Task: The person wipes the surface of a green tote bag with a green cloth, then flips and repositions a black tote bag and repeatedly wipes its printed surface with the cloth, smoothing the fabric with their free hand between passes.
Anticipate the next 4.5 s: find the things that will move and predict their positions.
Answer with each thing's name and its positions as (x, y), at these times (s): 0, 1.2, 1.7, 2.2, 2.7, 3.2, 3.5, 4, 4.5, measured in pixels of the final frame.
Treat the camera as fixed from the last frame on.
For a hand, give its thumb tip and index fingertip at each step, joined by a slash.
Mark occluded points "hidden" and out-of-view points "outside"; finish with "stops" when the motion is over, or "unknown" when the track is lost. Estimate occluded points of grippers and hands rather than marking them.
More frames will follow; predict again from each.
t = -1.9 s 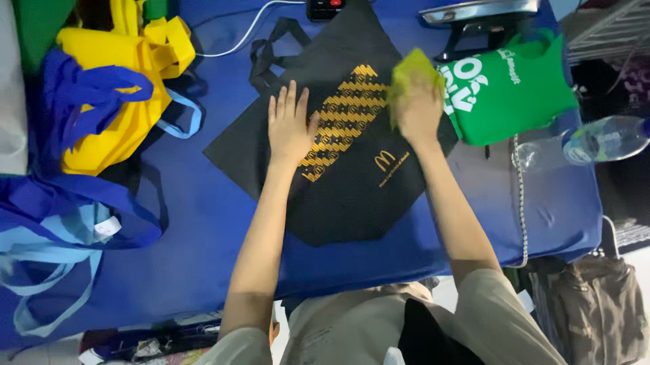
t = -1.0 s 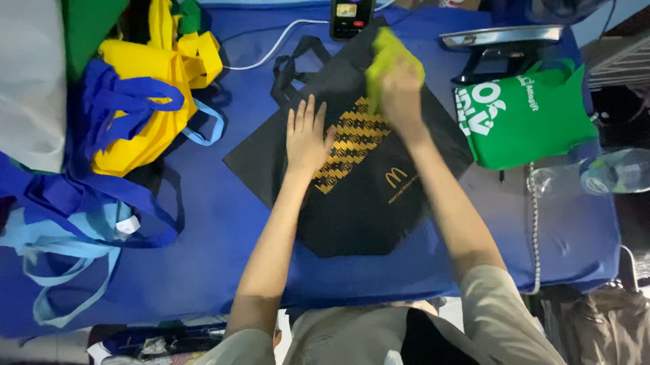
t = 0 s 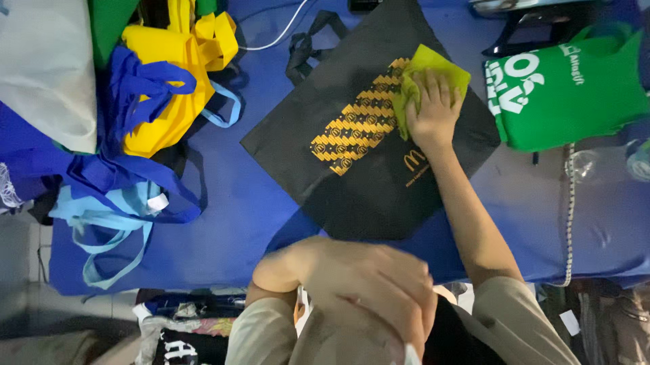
lime green cloth: (431, 87) (452, 88) (372, 137) (431, 93) (428, 94) (374, 118) (442, 89) (345, 78) (422, 59)
left hand: (393, 356)/(412, 353) (342, 94)/(345, 77) (339, 95)/(343, 78) (335, 96)/(339, 78) (336, 94)/(340, 78) (338, 94)/(339, 75) (339, 92)/(340, 74) (331, 97)/(332, 76) (337, 94)/(338, 73)
right hand: (411, 103)/(418, 75) (439, 96)/(444, 73) (363, 159)/(355, 129) (418, 109)/(426, 77) (412, 111)/(410, 87) (359, 141)/(355, 111) (422, 101)/(441, 74) (332, 86)/(332, 63) (418, 36)/(421, 34)

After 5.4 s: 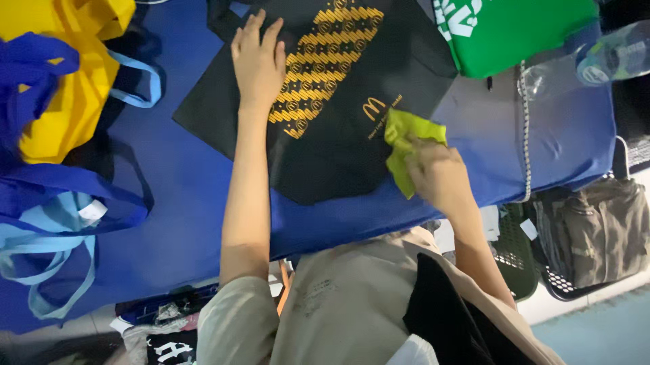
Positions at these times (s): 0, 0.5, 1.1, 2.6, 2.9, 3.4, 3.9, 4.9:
lime green cloth: (412, 145) (349, 135) (357, 99) (305, 81) (260, 97) (215, 113) (343, 104) (311, 143)
left hand: (280, 43)/(278, 20) (275, 45)/(274, 25) (274, 45)/(272, 24) (339, 72)/(331, 43) (283, 85)/(268, 51) (253, 132)/(227, 107) (352, 138)/(355, 107) (244, 150)/(263, 102)
right hand: (412, 161)/(412, 141) (340, 164)/(329, 132) (344, 123)/(346, 82) (344, 47)/(336, 28) (352, 40)/(335, 25) (349, 40)/(337, 25) stops

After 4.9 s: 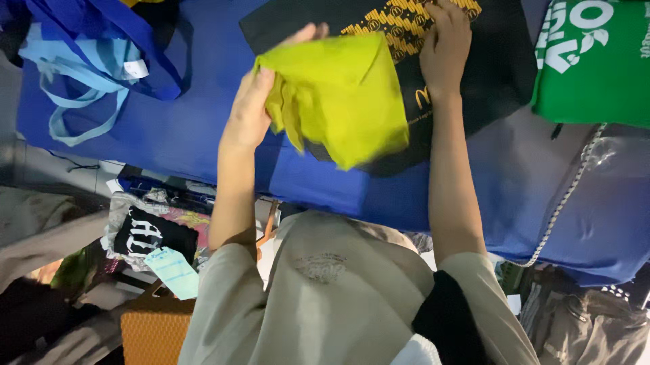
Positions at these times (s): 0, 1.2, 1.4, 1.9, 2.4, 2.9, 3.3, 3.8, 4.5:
lime green cloth: (335, 96) (386, 4) outside (397, 11) (400, 12) (393, 19) (393, 20) (399, 16) (406, 4)
left hand: (267, 66)/(310, 34) (321, 6)/outside (339, 0)/outside (352, 29)/(351, 3) (356, 29)/(353, 1) (375, 54)/(388, 26) (374, 41)/(374, 30) (344, 43)/(349, 20) outside
right hand: (434, 25)/(429, 9) outside (461, 12)/(468, 12) (418, 34)/(424, 23) (419, 65)/(421, 54) (413, 72)/(418, 53) (409, 88)/(422, 73) (433, 47)/(446, 33) (436, 27)/outside

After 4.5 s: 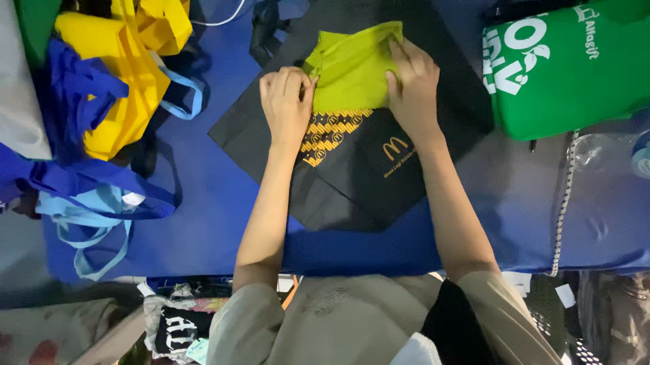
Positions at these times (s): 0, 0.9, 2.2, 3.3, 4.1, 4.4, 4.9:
lime green cloth: (353, 69) (354, 67) (356, 72) (341, 95) (342, 100) (344, 98) (366, 106)
left hand: (315, 78)/(304, 81) (298, 78)/(297, 57) (301, 96)/(299, 85) (293, 101)/(273, 87) (295, 102)/(272, 86) (293, 98)/(284, 72) (317, 100)/(325, 78)
right hand: (389, 76)/(392, 45) (398, 76)/(412, 47) (402, 79)/(413, 46) (359, 112)/(351, 98) (366, 125)/(342, 116) (372, 126)/(345, 114) (409, 72)/(379, 63)

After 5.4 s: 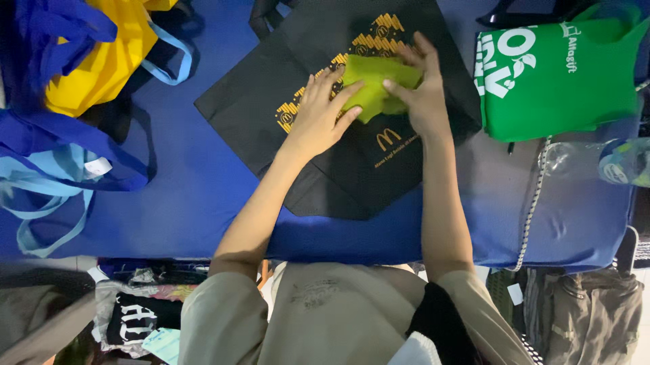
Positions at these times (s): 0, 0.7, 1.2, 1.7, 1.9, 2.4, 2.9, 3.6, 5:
lime green cloth: (378, 86) (383, 82) (265, 37) (271, 115) (259, 109) (211, 58) (315, 66) (371, 155) (359, 126)
left hand: (359, 109)/(360, 82) (351, 95)/(354, 82) (254, 62)/(249, 45) (309, 123)/(300, 99) (305, 124)/(286, 90) (222, 60)/(202, 30) (341, 90)/(329, 58) (386, 186)/(395, 158) (341, 138)/(355, 132)
right hand: (385, 85)/(416, 35) (351, 99)/(362, 63) (380, 64)/(395, 29) (364, 73)/(380, 40) (365, 74)/(380, 41) (363, 73)/(379, 40) (365, 74)/(379, 41) (366, 76)/(379, 44) (365, 81)/(379, 52)

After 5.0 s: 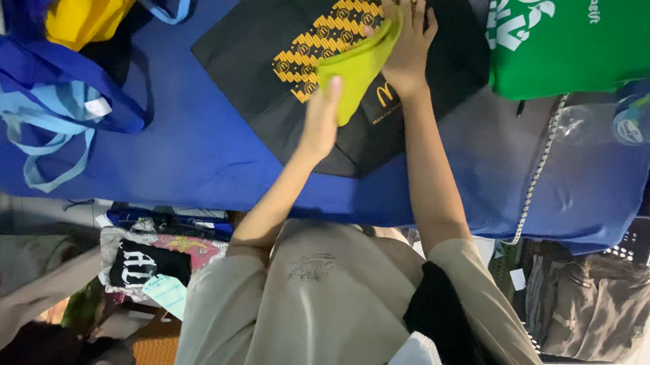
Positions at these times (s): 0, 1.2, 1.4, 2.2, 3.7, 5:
lime green cloth: (355, 69) (380, 218) (315, 122) (340, 110) outside outside
left hand: (335, 80)/(353, 78) (358, 218)/(361, 224) (280, 144)/(302, 138) (323, 147)/(339, 123) outside (311, 12)/outside
right hand: (369, 28)/outside (376, 31)/(385, 1) (377, 32)/outside (376, 26)/outside (369, 26)/outside outside

